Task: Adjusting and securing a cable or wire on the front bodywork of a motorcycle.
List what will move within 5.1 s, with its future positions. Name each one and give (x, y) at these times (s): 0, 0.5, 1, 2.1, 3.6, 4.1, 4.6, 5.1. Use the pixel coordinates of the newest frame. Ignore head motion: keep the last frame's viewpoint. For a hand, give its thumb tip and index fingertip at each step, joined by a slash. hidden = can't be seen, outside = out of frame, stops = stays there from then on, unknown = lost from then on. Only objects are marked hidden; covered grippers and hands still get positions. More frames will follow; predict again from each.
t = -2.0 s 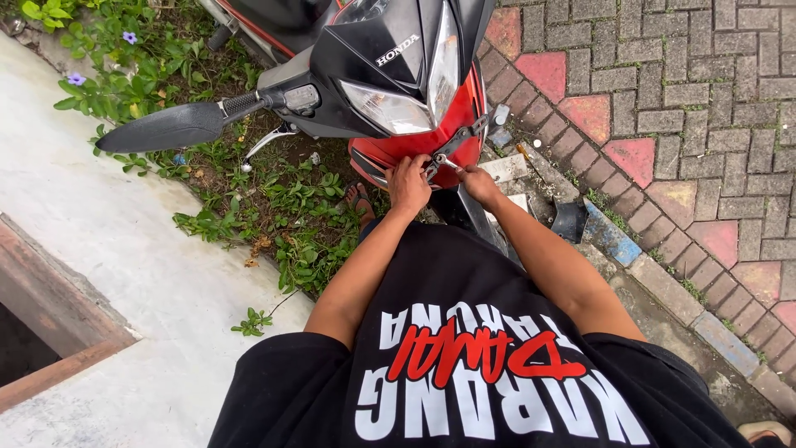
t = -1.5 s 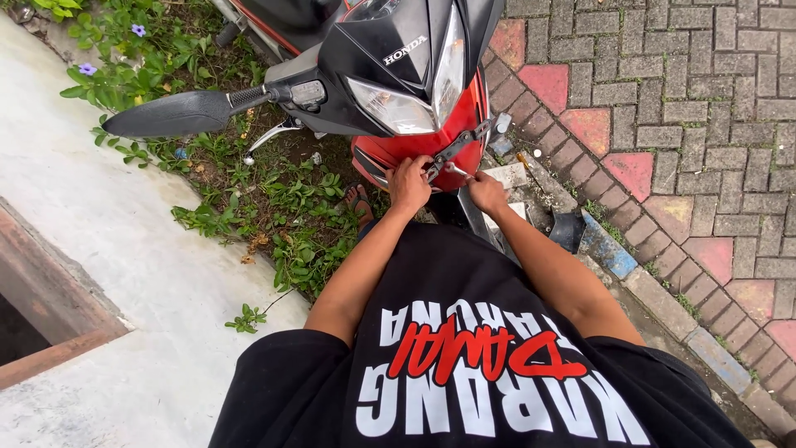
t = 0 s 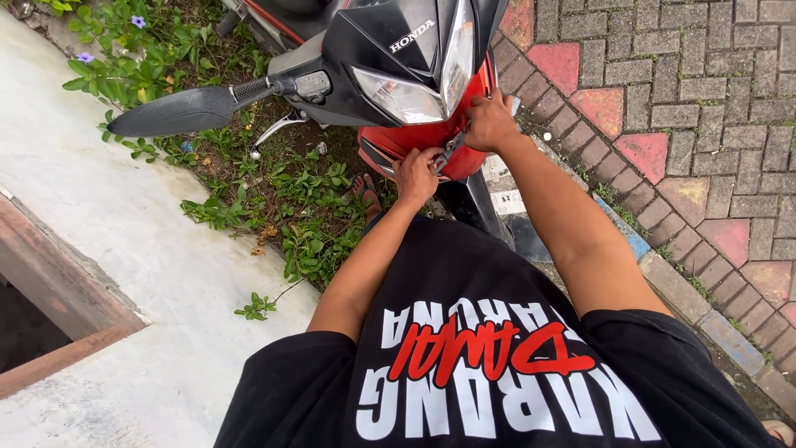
small silver wrench: (460, 137) (459, 164) (459, 163) (457, 138) (461, 138) (456, 141) stops
right hand: (466, 130)/(470, 127) (457, 167)/(457, 176) (456, 168)/(460, 180) (459, 130)/(473, 121) (467, 137)/(473, 133) (461, 130)/(465, 130) (461, 136)/(469, 129) (459, 140)/(469, 135)

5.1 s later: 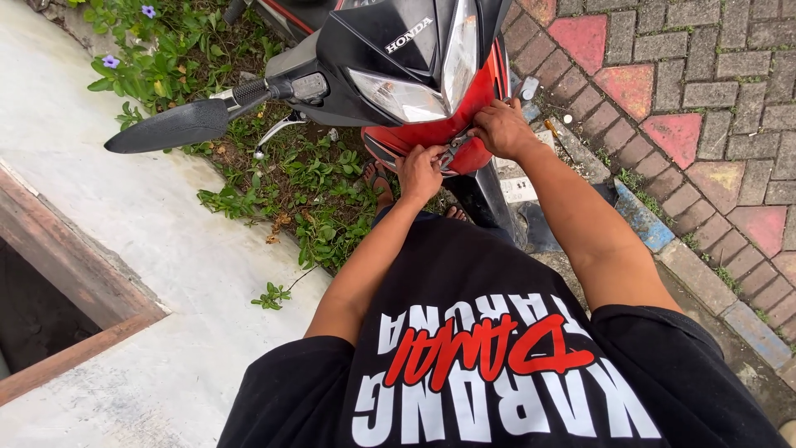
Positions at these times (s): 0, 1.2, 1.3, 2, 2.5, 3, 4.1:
small silver wrench: (464, 137) (464, 141) (465, 141) (468, 140) (468, 139) (470, 139) (500, 121)
right hand: (468, 133)/(479, 127) (469, 137)/(482, 135) (469, 138)/(482, 136) (471, 136)/(483, 137) (472, 137)/(483, 138) (472, 136)/(483, 137) (501, 120)/(505, 131)

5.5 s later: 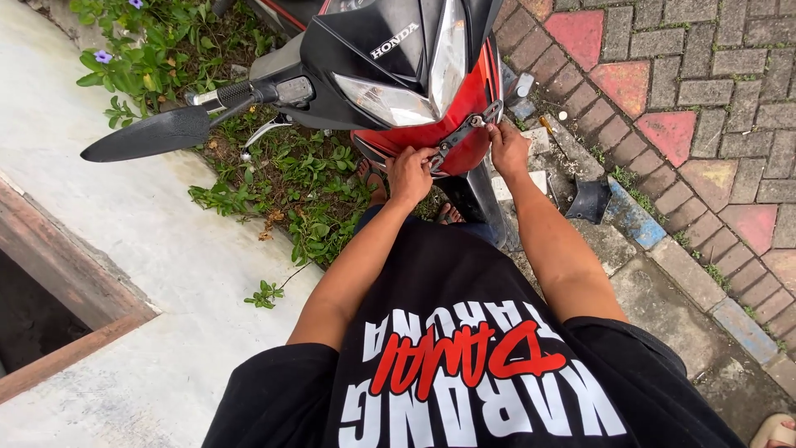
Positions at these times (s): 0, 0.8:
small silver wrench: (486, 124) (536, 171)
left hand: (428, 164)/(434, 153) (424, 169)/(422, 164)
right hand: (488, 124)/(492, 139) (538, 169)/(530, 184)

